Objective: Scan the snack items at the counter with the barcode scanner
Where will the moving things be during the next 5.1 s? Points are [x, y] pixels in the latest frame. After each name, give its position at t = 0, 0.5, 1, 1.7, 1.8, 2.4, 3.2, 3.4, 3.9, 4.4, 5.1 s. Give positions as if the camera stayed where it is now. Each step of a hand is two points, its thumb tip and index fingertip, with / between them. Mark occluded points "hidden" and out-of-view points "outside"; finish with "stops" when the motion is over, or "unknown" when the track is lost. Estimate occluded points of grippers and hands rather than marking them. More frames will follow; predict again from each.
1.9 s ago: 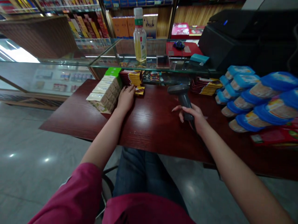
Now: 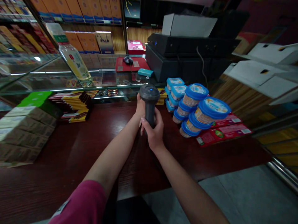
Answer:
black handheld barcode scanner: [149, 101] [137, 108] [127, 118] [112, 129] [112, 130] [160, 102] [160, 102] [140, 107] [128, 117] [120, 122] [112, 130]
yellow and maroon snack packet: [74, 116] [74, 116] [86, 115] [105, 120] [104, 120] [129, 97] hidden hidden hidden hidden hidden
yellow and maroon snack packet: hidden hidden hidden [75, 118] [75, 118] [75, 118] [75, 118] [75, 118] [84, 118] [100, 120] [95, 122]
right hand: [141, 118]/[148, 106] [133, 122]/[138, 120] [128, 131]/[130, 128] [115, 148]/[116, 138] [116, 148]/[115, 136] [147, 114]/[156, 106] [149, 112]/[157, 107] [136, 120]/[140, 117] [129, 129]/[130, 125] [124, 136]/[127, 134] [114, 150]/[115, 135]

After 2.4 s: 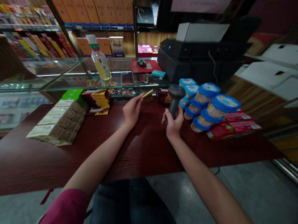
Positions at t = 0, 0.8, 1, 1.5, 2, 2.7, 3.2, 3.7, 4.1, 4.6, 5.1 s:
black handheld barcode scanner: [176, 98] [175, 98] [158, 102] [148, 111] [142, 114] [136, 120] [156, 102] [187, 94] [162, 100] [140, 116] [143, 113]
yellow and maroon snack packet: [99, 112] [99, 112] [99, 112] [106, 112] [121, 114] [119, 114] [139, 108] [169, 107] [164, 109] [155, 113] [155, 113]
yellow and maroon snack packet: hidden hidden hidden hidden hidden hidden hidden hidden [93, 92] [89, 95] [106, 104]
left hand: [141, 100]/[143, 96] [161, 100]/[168, 87] [138, 105]/[142, 93] [103, 117]/[105, 110] [115, 118]/[119, 113] [115, 113]/[119, 112] [134, 115]/[137, 110] [164, 112]/[169, 109] [144, 109]/[150, 102] [92, 101]/[93, 90] [110, 102]/[112, 99]
right hand: [165, 108]/[172, 102] [166, 107]/[171, 103] [155, 113]/[157, 111] [149, 120]/[148, 118] [146, 125]/[146, 125] [139, 135]/[137, 124] [152, 115]/[156, 114] [176, 103]/[180, 104] [159, 112]/[162, 112] [144, 126]/[145, 126] [145, 127]/[148, 126]

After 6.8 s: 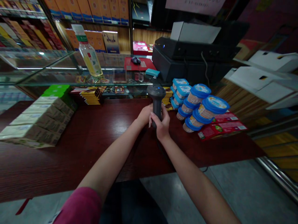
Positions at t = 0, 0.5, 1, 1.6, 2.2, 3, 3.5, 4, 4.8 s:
black handheld barcode scanner: [156, 99] [135, 111] [124, 110] [116, 115] [131, 100] [159, 87] [139, 101] [127, 111] [122, 114]
yellow and maroon snack packet: [85, 90] [89, 90] [98, 92] [111, 103] [113, 99] hidden hidden hidden hidden
yellow and maroon snack packet: hidden hidden hidden hidden [87, 90] [87, 90] [89, 92] [95, 93] [115, 107]
left hand: [157, 110]/[160, 111] [93, 102]/[94, 87] [93, 98]/[98, 93] [102, 100]/[104, 99] [109, 103]/[107, 97] unknown
right hand: [150, 111]/[154, 106] [137, 121]/[138, 121] [124, 122]/[126, 118] [117, 130]/[120, 120] [129, 115]/[134, 112] [151, 100]/[155, 93] [137, 112]/[138, 111] [130, 121]/[128, 119] [126, 127]/[123, 119]

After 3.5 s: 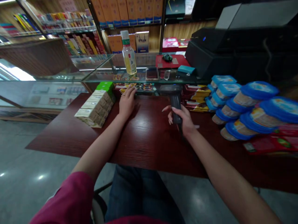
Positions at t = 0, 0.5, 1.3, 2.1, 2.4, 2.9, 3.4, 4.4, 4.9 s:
black handheld barcode scanner: [174, 98] [160, 106] [155, 109] [175, 95] [184, 89] [165, 102] [158, 107] [167, 99] [194, 87]
yellow and maroon snack packet: [126, 88] [130, 89] [144, 102] hidden hidden hidden hidden hidden hidden
yellow and maroon snack packet: hidden hidden hidden [127, 87] [127, 87] [127, 87] [129, 90] [145, 102] hidden
left hand: [134, 98]/[139, 89] [125, 93]/[127, 89] [140, 100]/[141, 99] unknown
right hand: [171, 108]/[171, 108] [162, 116]/[159, 114] [158, 121]/[155, 114] unknown

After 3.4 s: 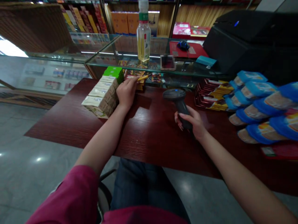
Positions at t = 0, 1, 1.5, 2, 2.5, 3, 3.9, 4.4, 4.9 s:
black handheld barcode scanner: [178, 101] [191, 93] [224, 82] [202, 92] [183, 101] [167, 109] [197, 90] [194, 87] [197, 91]
yellow and maroon snack packet: [141, 78] [161, 94] hidden hidden hidden hidden hidden hidden hidden
yellow and maroon snack packet: hidden hidden [142, 78] [142, 78] [139, 80] [157, 92] [170, 89] hidden hidden
left hand: [136, 82]/[140, 78] [160, 92]/[159, 91] [209, 99]/[210, 100] [197, 97]/[204, 89] [136, 84]/[138, 80] [154, 88]/[155, 88] [165, 89]/[163, 86] unknown
right hand: [178, 114]/[178, 113] [186, 106]/[186, 99] [204, 99]/[221, 85] unknown

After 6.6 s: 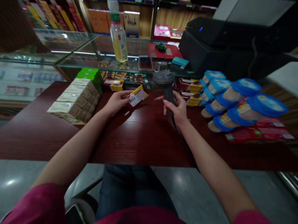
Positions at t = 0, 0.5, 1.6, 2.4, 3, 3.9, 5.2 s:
black handheld barcode scanner: [166, 86] [224, 68] [164, 90] [145, 105] [187, 78] hidden [139, 103]
yellow and maroon snack packet: [137, 97] [195, 91] hidden hidden hidden hidden hidden
yellow and maroon snack packet: hidden [124, 83] [118, 83] [127, 97] [145, 93] hidden hidden
yellow and maroon snack packet: hidden hidden hidden [115, 84] [115, 84] [115, 84] [128, 93]
left hand: [135, 97]/[135, 92] [179, 96]/[189, 94] [118, 90]/[119, 82] [130, 89]/[133, 92] [141, 95]/[142, 88] unknown
right hand: [162, 100]/[164, 93] [216, 81]/[207, 78] [166, 101]/[161, 99] [148, 119]/[147, 113] [182, 91]/[179, 91] unknown

